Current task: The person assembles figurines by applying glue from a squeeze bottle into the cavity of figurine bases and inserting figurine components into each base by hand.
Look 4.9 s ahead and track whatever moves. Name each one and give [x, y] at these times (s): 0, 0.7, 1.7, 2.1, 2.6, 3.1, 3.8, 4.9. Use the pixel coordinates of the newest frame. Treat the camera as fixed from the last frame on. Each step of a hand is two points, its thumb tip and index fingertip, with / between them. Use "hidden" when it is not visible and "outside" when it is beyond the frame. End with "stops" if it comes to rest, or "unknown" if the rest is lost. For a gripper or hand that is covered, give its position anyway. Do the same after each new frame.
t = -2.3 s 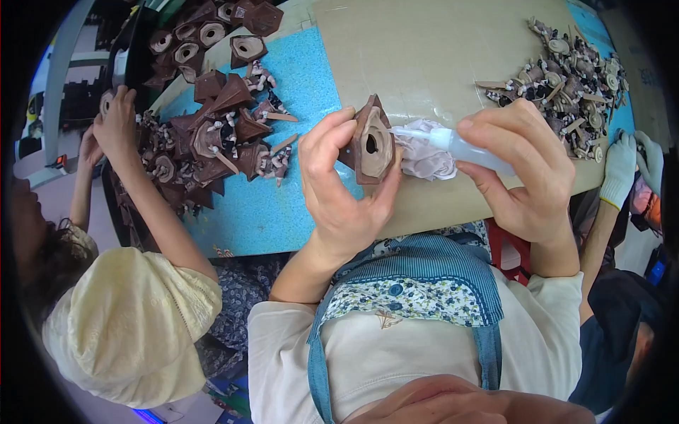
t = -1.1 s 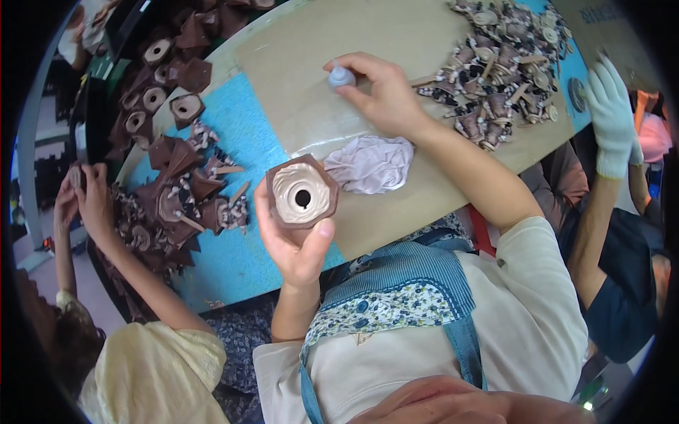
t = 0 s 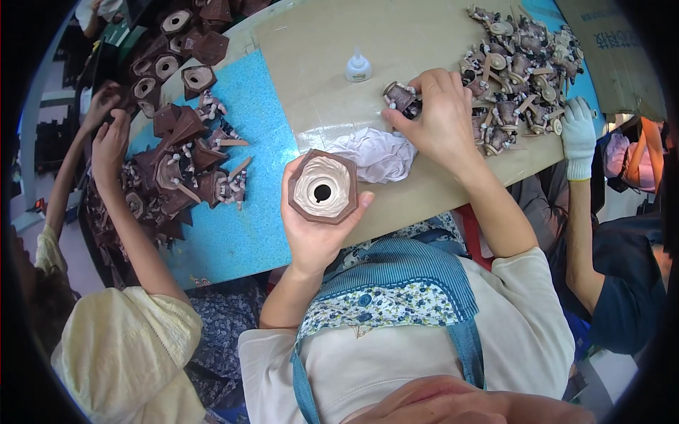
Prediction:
translucent glue squeeze bottle: [359, 68] [359, 68] [359, 68] [359, 68] [359, 68] [359, 68] [359, 68] [471, 63]
brown hexagonal figurine base: [323, 189] [340, 187] [390, 186] [392, 209] [386, 190] [376, 182] [301, 163] [237, 132]
small painted warrior figure: [403, 100] [418, 169] [420, 199] [425, 219] [412, 187] [399, 168] [328, 145] hidden
left hand: [369, 201]/[318, 159] [393, 199]/[344, 161] [412, 226]/[386, 157] [414, 235]/[392, 169] [410, 219]/[381, 156] [408, 204]/[366, 150] [311, 192]/[285, 136] [317, 30]/[352, 33]
right hand: [397, 109]/[417, 86] [394, 195]/[400, 165] [415, 209]/[396, 192] [410, 227]/[400, 211] [395, 203]/[379, 181] [372, 190]/[374, 165] [403, 118]/[387, 66] [453, 77]/[458, 36]

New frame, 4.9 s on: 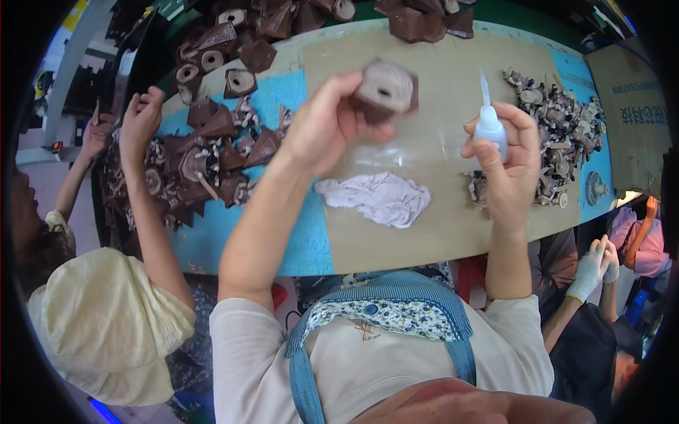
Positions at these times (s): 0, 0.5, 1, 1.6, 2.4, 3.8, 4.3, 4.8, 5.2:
translucent glue squeeze bottle: [490, 136] [450, 210] [413, 246] [414, 249] [407, 121] [397, 132] stops
brown hexagonal figurine base: [385, 90] [367, 218] [365, 226] [369, 227] [324, 193] [283, 186] [223, 183] [159, 196] [142, 195]
small painted warrior figure: hidden hidden hidden hidden hidden [460, 165] [456, 176] [445, 178] [437, 183]
left hand: [359, 72]/[391, 80] [375, 260]/[376, 187] [382, 270]/[377, 196] [383, 268]/[380, 198] [344, 219]/[322, 163] [327, 173]/[242, 197] [278, 142]/[172, 213] [212, 131]/[123, 244] [176, 130]/[110, 238]
right hand: [472, 143]/[487, 102] [443, 223]/[450, 185] [419, 251]/[414, 229] [424, 252]/[415, 233] [398, 133]/[402, 109] [466, 163]/[466, 164] [459, 178]/[457, 162] [441, 188]/[446, 160] [432, 192]/[438, 163]

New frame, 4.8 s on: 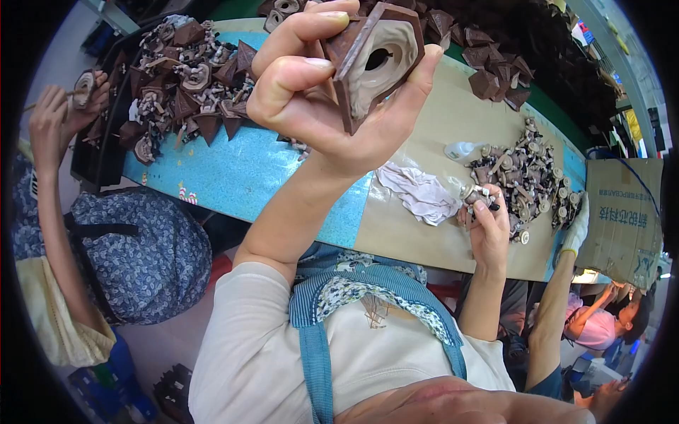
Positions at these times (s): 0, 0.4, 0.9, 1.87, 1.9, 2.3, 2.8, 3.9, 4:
brown hexagonal figurine base: [373, 64] [332, 48] [346, 49] [412, 184] [415, 181] [429, 204] [428, 219] [315, 88] [253, 48]
small painted warrior figure: [480, 198] [476, 199] [477, 199] [473, 206] [481, 203] [455, 212] [446, 230] [349, 92] [284, 44]
left hand: [428, 63]/[346, 58] [392, 34]/[257, 45] [410, 54]/[287, 40] [437, 231]/[429, 177] [439, 232]/[429, 174] [446, 237]/[440, 182] [440, 239]/[440, 193] [324, 111]/[315, 59] [267, 57]/[253, 28]
right hand: [477, 204]/[482, 186] [473, 204]/[479, 185] [474, 204]/[480, 185] [463, 213]/[470, 192] [470, 212]/[478, 190] [444, 224]/[459, 197] [437, 236]/[451, 222] [477, 178]/[501, 145] [463, 169]/[489, 136]

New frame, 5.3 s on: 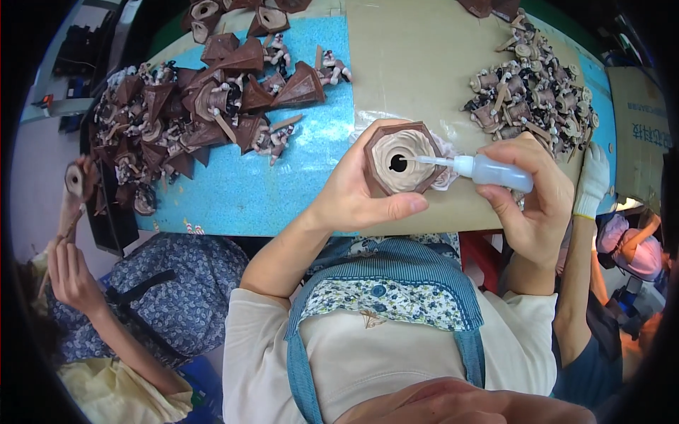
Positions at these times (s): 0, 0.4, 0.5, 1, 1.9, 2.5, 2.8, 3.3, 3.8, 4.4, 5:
translucent glue squeeze bottle: [494, 172] [467, 192] [466, 191] [491, 163] [428, 99] [428, 99] [428, 99] [428, 99] [428, 99] [428, 99] [451, 105]
brown hexagonal figurine base: [402, 160] [395, 173] [394, 171] [391, 165] [373, 148] [361, 155] [386, 146] [426, 192] [421, 200] [297, 128] hidden
small painted warrior figure: hidden hidden hidden hidden [487, 169] [511, 169] [502, 162] [447, 212] [446, 210] [326, 126] hidden
left hand: [423, 211]/[416, 126] [415, 227]/[413, 141] unknown
right hand: [480, 186]/[495, 149] [463, 203]/[468, 171] [466, 201]/[468, 171] [478, 175]/[495, 145] [494, 184]/[492, 145] [484, 184]/[507, 160] [479, 181]/[499, 148] [452, 220]/[453, 197] [445, 224]/[440, 199] [487, 138]/[497, 91] [443, 121]/[444, 91]

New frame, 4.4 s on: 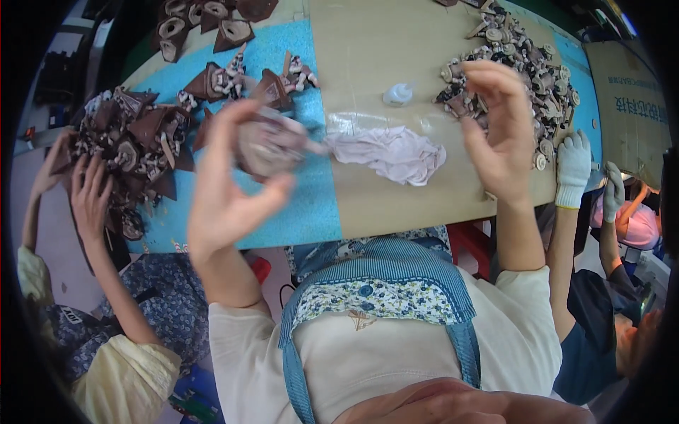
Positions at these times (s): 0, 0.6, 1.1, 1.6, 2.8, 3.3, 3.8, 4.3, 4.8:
translucent glue squeeze bottle: [398, 95] [414, 102] [509, 100] [468, 185] [379, 86] stops
brown hexagonal figurine base: hidden hidden [404, 36] [385, 176] [297, 133] [314, 138] [281, 140] [318, 136] [391, 161]
small painted warrior figure: hidden hidden hidden hidden hidden [445, 101] [465, 111] [453, 128] [431, 166]
left hand: [280, 179]/[254, 106] outside [404, 17]/[397, 19] [417, 217]/[383, 140] [329, 171]/[282, 90] [345, 144]/[281, 113] [347, 114]/[222, 145] [350, 181]/[297, 109] [435, 182]/[376, 126]
right hand: [457, 131]/[461, 83] [411, 117]/[407, 86] [496, 117]/[506, 79] [462, 197]/[471, 166] [409, 98]/[397, 61] [459, 107]/[442, 88] [462, 110]/[462, 93] [463, 142]/[443, 106] [417, 169]/[425, 131]

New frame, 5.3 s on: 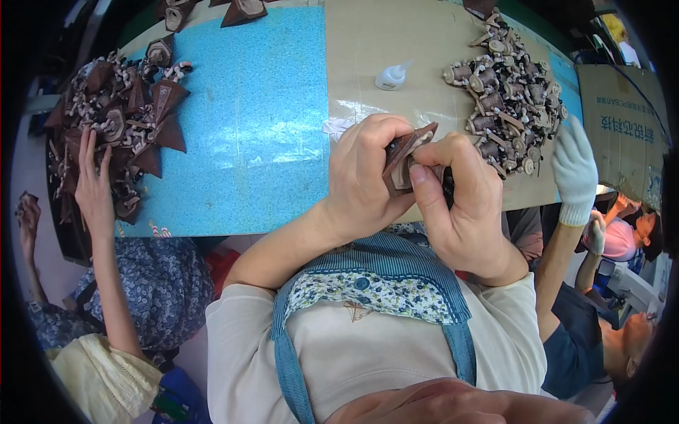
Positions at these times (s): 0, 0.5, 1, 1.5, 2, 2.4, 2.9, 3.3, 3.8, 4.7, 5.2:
translucent glue squeeze bottle: [392, 77] [392, 77] [392, 77] [392, 77] [392, 77] [392, 77] [392, 77] [417, 81] [448, 107] [475, 192] [464, 192]
brown hexagonal figurine base: [408, 159] [398, 188] [378, 160] [383, 147] [378, 180] [359, 173] [303, 148] [258, 129] [208, 110] stops
small painted warrior figure: [441, 180] [416, 185] [392, 144] [400, 141] [383, 166] [366, 171] [322, 145] [281, 120] [225, 90] stops
brown hexagonal figurine base: hidden hidden hidden hidden hidden hidden hidden outside [292, 23] [392, 166] [393, 168]
left hand: [427, 167]/[406, 124] [409, 219]/[414, 156] [388, 199]/[385, 131] [405, 175]/[384, 112] [388, 219]/[400, 150] [365, 203]/[367, 135] [279, 6]/outside outside outside/[272, 15] [406, 226]/[409, 140] [407, 226]/[413, 143]
right hand: [421, 169]/[422, 161] [429, 194]/[403, 176] [397, 154]/[384, 133] [400, 134]/[402, 131] [387, 172]/[388, 160] [379, 171]/[375, 157] [386, 93]/[398, 57] [401, 87]/[409, 58] [436, 104]/[441, 75] [461, 202]/[478, 174] [456, 200]/[467, 175]

